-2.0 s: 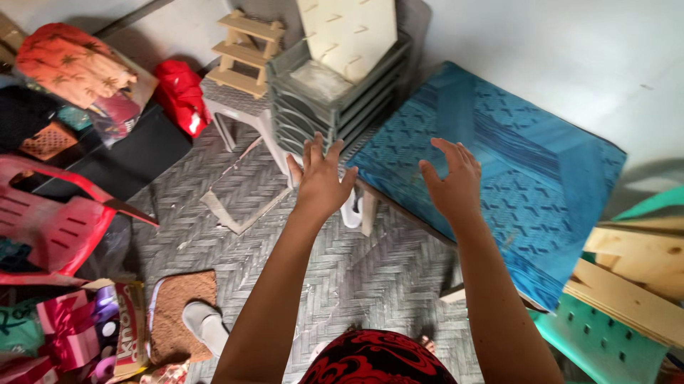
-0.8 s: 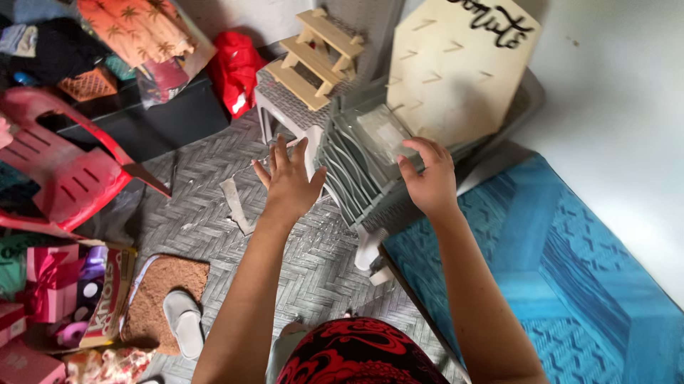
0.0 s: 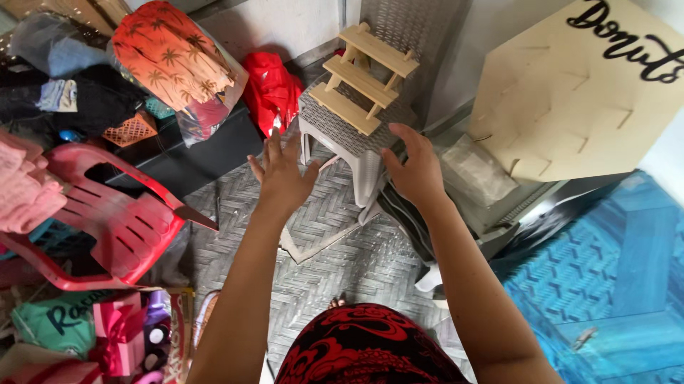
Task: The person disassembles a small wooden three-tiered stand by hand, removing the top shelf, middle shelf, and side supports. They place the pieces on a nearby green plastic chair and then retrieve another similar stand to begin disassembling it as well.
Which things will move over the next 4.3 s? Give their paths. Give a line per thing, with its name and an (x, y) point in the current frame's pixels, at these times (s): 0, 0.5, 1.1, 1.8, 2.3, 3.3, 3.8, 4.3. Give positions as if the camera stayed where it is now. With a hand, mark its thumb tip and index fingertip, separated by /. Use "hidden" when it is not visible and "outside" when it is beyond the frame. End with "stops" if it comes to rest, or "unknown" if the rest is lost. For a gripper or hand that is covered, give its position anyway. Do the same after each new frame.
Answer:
notched wooden shelf board: (344, 109) (344, 109) (344, 109) (344, 109) (344, 109) (301, 108) (299, 116) (302, 108)
notched wooden shelf board: (360, 81) (360, 81) (360, 81) (360, 81) (332, 95) (319, 87) (318, 96) (320, 87)
notched wooden shelf board: (378, 51) (378, 51) (378, 51) (378, 51) (378, 51) (337, 55) (336, 64) (340, 53)
wooden side support with folding leg: (346, 60) (346, 60) (346, 60) (346, 60) (314, 73) (299, 61) (298, 67) (299, 57)
wooden side support with folding leg: (390, 84) (390, 84) (390, 84) (390, 84) (367, 102) (353, 96) (352, 105) (357, 97)
left hand: (317, 166)/(295, 133) (268, 106)/(257, 69) (261, 44)/(246, 16) (282, 63)/(281, 48) (298, 74)/(296, 64) (311, 49)/(310, 51) (311, 56)/(312, 57) (312, 42)/(315, 42)
right hand: (384, 152)/(393, 127) (348, 80)/(359, 58) (359, 26)/(372, 12) (367, 93)/(382, 93) (361, 97)/(375, 99) (350, 78)/(355, 80) (352, 88)/(357, 85) (357, 79)/(359, 80)

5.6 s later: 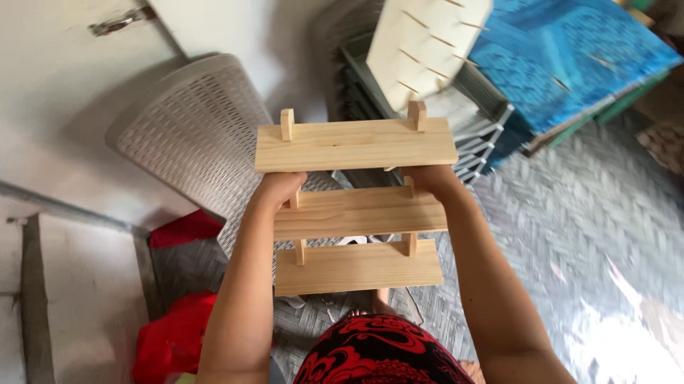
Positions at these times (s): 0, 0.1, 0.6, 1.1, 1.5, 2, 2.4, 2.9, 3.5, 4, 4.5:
notched wooden shelf board: (358, 267) (374, 270) (420, 296) (445, 330) (478, 297) (519, 214) (519, 170) (522, 118) (503, 94) stops
notched wooden shelf board: (358, 211) (378, 213) (444, 240) (483, 281) (515, 247) (556, 161) (548, 117) (529, 71) (503, 54) stops
notched wooden shelf board: (356, 145) (381, 145) (476, 171) (540, 221) (575, 181) (613, 87) (597, 41) outside outside stops
wooden side support with folding leg: (294, 194) (314, 193) (382, 202) (425, 237) (460, 203) (508, 114) (501, 76) (477, 46) (453, 38) stops
wooden side support with folding leg: (411, 183) (437, 190) (519, 235) (570, 292) (600, 253) (637, 162) (623, 112) (593, 45) (555, 25) stops
left hand: (301, 172)/(303, 168) (322, 171)/(324, 168) (396, 184)/(398, 180) (450, 209)/(442, 213) (483, 180)/(475, 182) (517, 103)/(517, 101) (513, 62)/(510, 61) (488, 25)/(484, 29) (456, 24)/(449, 25) (456, 26)/(449, 29) (463, 21)/(454, 25)
right hand: (401, 170)/(403, 157) (425, 173)/(430, 161) (517, 215)/(528, 198) (576, 277)/(587, 264) (607, 234)/(614, 224) (638, 137)/(649, 126) (627, 86)/(630, 79) (584, 29)/(585, 20) outside (538, 5)/outside (540, 6)/outside

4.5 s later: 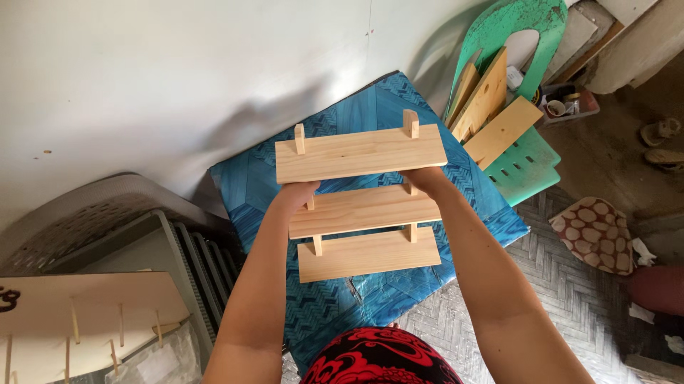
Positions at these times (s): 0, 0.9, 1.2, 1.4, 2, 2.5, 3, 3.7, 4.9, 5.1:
notched wooden shelf board: (369, 254) (363, 250) (359, 254) (359, 254) (359, 254) (359, 254) (359, 254) (365, 242) (385, 278) (416, 281)
wooden side support with folding leg: (310, 199) (304, 190) (298, 192) stops
left hand: (319, 178)/(314, 176) (304, 206)/(275, 191) (306, 222)/(287, 206) (309, 228)/(293, 214) (302, 220)/(293, 205) (298, 195)/(295, 181) (322, 223)/(317, 204) (344, 222)/(358, 206) (337, 222)/(351, 206) (337, 221)/(350, 204)
right hand: (396, 167)/(400, 154) (416, 182)/(433, 162) (432, 190)/(437, 172) (434, 195)/(434, 181) (419, 201)/(417, 189) (400, 195)/(396, 186) (380, 211)/(377, 204) (378, 251)/(374, 252) (404, 282)/(401, 279) (438, 278)/(432, 272)

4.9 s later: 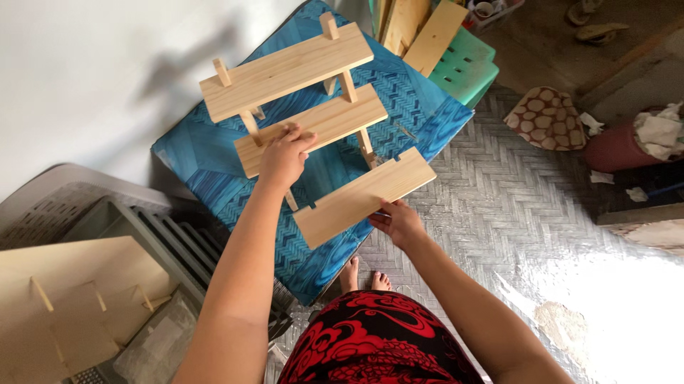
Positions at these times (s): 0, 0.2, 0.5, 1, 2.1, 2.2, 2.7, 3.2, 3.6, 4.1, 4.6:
notched wooden shelf board: (364, 197) (393, 190) (434, 159) (428, 130) (422, 119) (422, 118) (412, 109) stops
notched wooden shelf board: (311, 130) (311, 130) (311, 130) (311, 130) (311, 130) (311, 130) (311, 130) (322, 130) (327, 136) (346, 156) (449, 132)
left hand: (306, 155)/(315, 136) (306, 153)/(313, 134) (310, 155)/(314, 136) (307, 155)/(312, 138) (306, 164)/(311, 150) (306, 163)/(311, 149) (302, 134)/(302, 133) (278, 97)/(288, 82) (283, 97)/(291, 84) (285, 95)/(294, 82) (280, 98)/(287, 86)
right hand: (384, 201)/(381, 200) (413, 186)/(407, 184) (455, 155)/(454, 145) (445, 116)/(442, 106) (432, 115)/(431, 107) (432, 114)/(430, 110) (380, 141)/(379, 145) (339, 137)/(338, 141) (340, 146)/(339, 149) (362, 164)/(359, 165) (460, 139)/(455, 135)

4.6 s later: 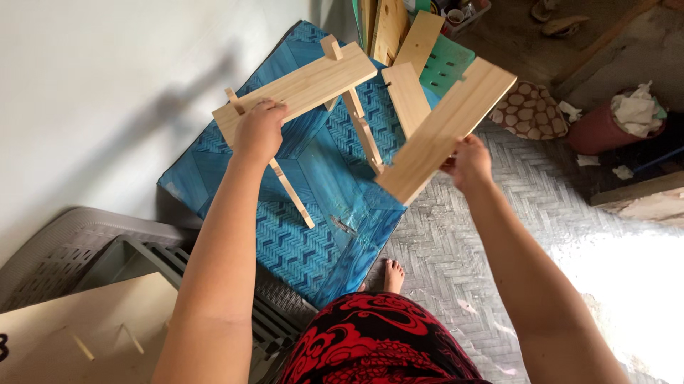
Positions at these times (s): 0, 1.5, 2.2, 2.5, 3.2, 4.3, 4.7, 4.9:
notched wooden shelf board: (446, 131) (423, 126) (422, 115) stops
notched wooden shelf board: (295, 93) (295, 93) (295, 93) (299, 96) (296, 97) (284, 119) (286, 120) (298, 116)
wooden side support with folding leg: (275, 167) (275, 167) (275, 167) (275, 167) (256, 150) (239, 166) (244, 167) (246, 167)
left hand: (279, 119)/(285, 107) (279, 129)/(284, 116) (283, 128)/(287, 115) (282, 130)/(281, 116) (289, 168)/(284, 173) (268, 175)/(266, 184) stops
right hand: (456, 138)/(450, 134) (434, 117)/(430, 118) (337, 106)/(337, 116) (316, 105)/(311, 111) (315, 103)/(309, 110) (306, 121)/(297, 129) (309, 121)/(300, 126) (322, 117)/(315, 121)

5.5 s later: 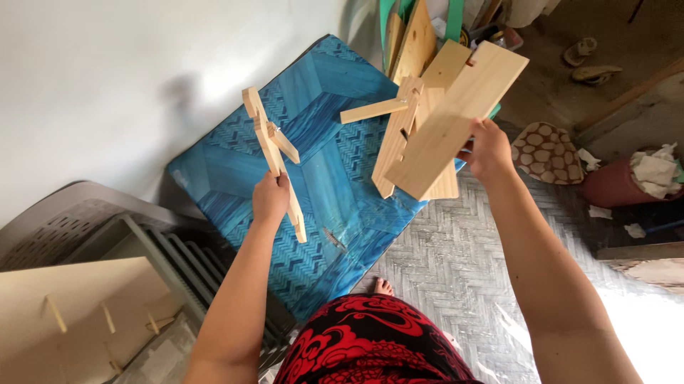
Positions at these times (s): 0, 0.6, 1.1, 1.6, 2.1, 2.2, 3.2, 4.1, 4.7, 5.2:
notched wooden shelf board: (456, 121) (460, 140) (444, 145) (434, 147) (439, 140) stops
wooden side support with folding leg: (274, 162) (294, 154) (296, 155) (297, 152) (303, 147) (307, 147) (298, 146) (313, 182) (310, 194) (313, 200)
wooden side support with folding leg: (397, 137) (397, 137) (397, 137) (397, 137) (397, 137) (397, 137) (397, 137) (397, 137) (397, 137) (407, 95)
left hand: (283, 171)/(280, 178) (307, 166)/(302, 172) (311, 169)/(306, 182) (312, 166)/(309, 177) (315, 164)/(311, 177) (317, 164)/(312, 171) (306, 158)/(304, 145) (316, 179)/(301, 173) (312, 188)/(301, 185) (313, 197)/(306, 199)
right hand: (475, 118)/(462, 120) (472, 128)/(465, 127) (455, 132)/(455, 128) (449, 138)/(447, 135) (378, 138)/(377, 121) (351, 143)/(349, 116) (309, 179)/(311, 154) (379, 172)/(380, 165) (389, 174)/(407, 149) (378, 169)/(404, 140)

